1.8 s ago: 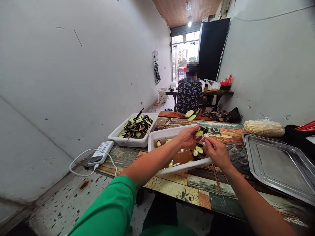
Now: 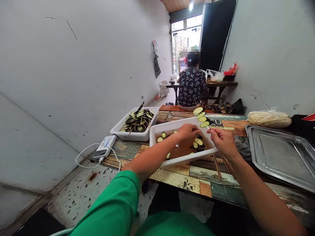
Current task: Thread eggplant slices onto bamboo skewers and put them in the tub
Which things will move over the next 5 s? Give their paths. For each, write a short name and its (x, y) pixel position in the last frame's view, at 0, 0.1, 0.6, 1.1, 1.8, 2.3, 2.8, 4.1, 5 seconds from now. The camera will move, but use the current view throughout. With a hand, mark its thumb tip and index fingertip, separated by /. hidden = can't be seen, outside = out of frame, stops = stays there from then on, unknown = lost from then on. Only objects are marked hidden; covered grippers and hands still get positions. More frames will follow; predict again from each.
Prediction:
bamboo skewer with eggplant slices: (203, 121) (202, 121) (200, 123) (196, 129) (196, 129) (196, 129) (197, 129) (198, 126) (185, 121)
eggplant slice: hidden hidden (191, 124) (182, 114) (182, 113) (183, 113) (185, 113) (190, 113) (176, 114)
left hand: (199, 135)/(197, 136) (202, 145)/(200, 144) (191, 123)/(188, 122) (180, 114)/(179, 114) (180, 114)/(180, 113) (182, 113)/(180, 112) (185, 113)/(182, 113) (189, 113)/(187, 114) (191, 143)/(190, 141)
right hand: (210, 132)/(206, 134) (210, 132)/(206, 134) (209, 133)/(205, 134) (208, 137)/(203, 140) (207, 137)/(203, 140) (208, 138)/(203, 141) (208, 138)/(204, 141) (208, 136)/(204, 139) (194, 130)/(193, 134)

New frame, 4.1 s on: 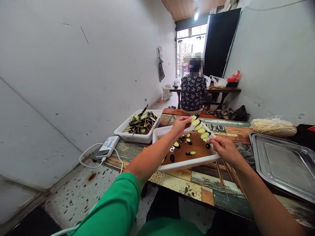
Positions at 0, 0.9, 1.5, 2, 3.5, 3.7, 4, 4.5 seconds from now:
bamboo skewer with eggplant slices: (202, 131) (189, 126) (139, 114) hidden hidden hidden hidden hidden
bamboo skewer with eggplant slices: hidden hidden hidden (211, 133) hidden (210, 134) (204, 129) (198, 132)
eggplant slice: (194, 118) (179, 118) hidden hidden hidden hidden hidden hidden
eggplant slice: hidden hidden hidden hidden (202, 130) (203, 131) (196, 126) (190, 120)
left hand: (193, 118)/(191, 118) (193, 148)/(193, 146) unknown
right hand: (211, 141)/(207, 144) (197, 135)/(196, 139) (142, 115)/(146, 116) (212, 128)/(212, 135) unknown

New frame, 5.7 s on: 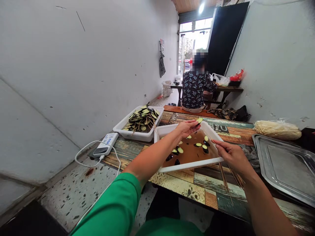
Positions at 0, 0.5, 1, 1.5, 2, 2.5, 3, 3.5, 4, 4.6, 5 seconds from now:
bamboo skewer with eggplant slices: (206, 132) (213, 129) (212, 131) (209, 134) (206, 134) (205, 134) (205, 133) (206, 133) (207, 132) (207, 133) (214, 129)
eggplant slice: (199, 121) (216, 133) (215, 134) (212, 136) (210, 138) (210, 138) (210, 138) (210, 138) (211, 137) (210, 137) (218, 133)
large eggplant slice: hidden hidden hidden (200, 128) (195, 119) (194, 118) (195, 119) (196, 119) (200, 121) (201, 125) (215, 127)
left hand: (198, 122)/(196, 121) (206, 133)/(207, 132) (194, 148)/(190, 144) (199, 130)/(199, 128) (192, 120)/(193, 120) (192, 119)/(191, 119) (192, 120)/(191, 119) (193, 120)/(193, 120) (198, 121)/(197, 122) (202, 124)/(202, 126) (205, 148)/(203, 146)

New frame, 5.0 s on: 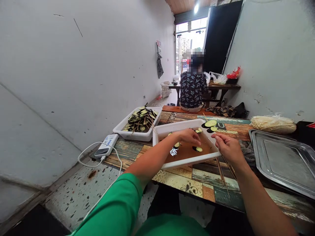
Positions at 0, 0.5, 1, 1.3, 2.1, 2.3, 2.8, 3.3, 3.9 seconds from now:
bamboo skewer with eggplant slices: (210, 126) (208, 127) (206, 127) (203, 129) stops
eggplant slice: (213, 129) (211, 130) (209, 131) (207, 133) stops
large eggplant slice: (210, 124) (208, 125) (206, 126) (202, 128) stops
left hand: (202, 144)/(201, 143) (198, 132)/(197, 131) (196, 126)/(192, 124) (194, 121)/(190, 120) (191, 119)/(190, 118) (191, 120)/(190, 118) (193, 120)/(191, 118) (189, 118)/(189, 117) (191, 117)/(188, 117)

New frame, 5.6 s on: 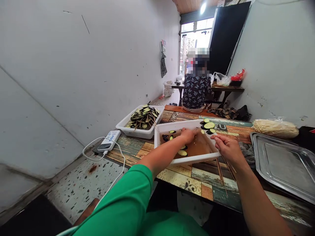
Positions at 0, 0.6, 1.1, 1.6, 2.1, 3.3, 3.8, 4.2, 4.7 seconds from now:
bamboo skewer with eggplant slices: (209, 127) (204, 129) (204, 130) (204, 130) (203, 130) (203, 131) (204, 131) (204, 130) (208, 124)
eggplant slice: (212, 131) (207, 134) (208, 134) (207, 135) (206, 135) (207, 135) (207, 135) (207, 135) (210, 130)
large eggplant slice: (209, 126) (203, 129) (204, 129) (203, 129) (202, 130) (202, 130) (203, 130) (204, 130) (209, 124)
eggplant slice: (206, 121) (200, 125) (200, 124) (199, 126) (198, 126) (198, 125) (200, 126) (200, 126) (205, 118)
eggplant slice: hidden (190, 120) (188, 120) (189, 120) (192, 117) (193, 118) (196, 119) (198, 122) (205, 114)

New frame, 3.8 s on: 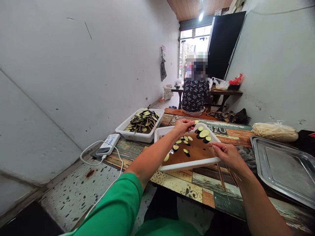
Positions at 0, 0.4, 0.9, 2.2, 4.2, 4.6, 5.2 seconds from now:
bamboo skewer with eggplant slices: (204, 134) (204, 134) (209, 128) (205, 133) (209, 130) (209, 130) (202, 138)
large eggplant slice: (204, 134) (204, 133) (210, 127) (205, 133) (210, 131) (210, 131) (202, 138)
eggplant slice: (200, 129) (200, 130) (206, 122) (200, 125) (207, 125) (208, 126) (199, 134)
eggplant slice: (196, 123) (198, 126) (205, 118) (200, 120) (206, 122) (206, 122) (196, 131)
left hand: (197, 121)/(191, 124) (200, 123)/(192, 125) (209, 125)/(208, 128) (200, 120)/(201, 122) (180, 152)/(181, 148) (193, 144)/(191, 143) (187, 125)/(188, 124)
right hand: (212, 146)/(207, 145) (213, 146)/(207, 146) (212, 142)/(208, 141) (209, 145)/(206, 145) (213, 142)/(209, 143) (214, 142)/(209, 145) (210, 149)/(207, 153)

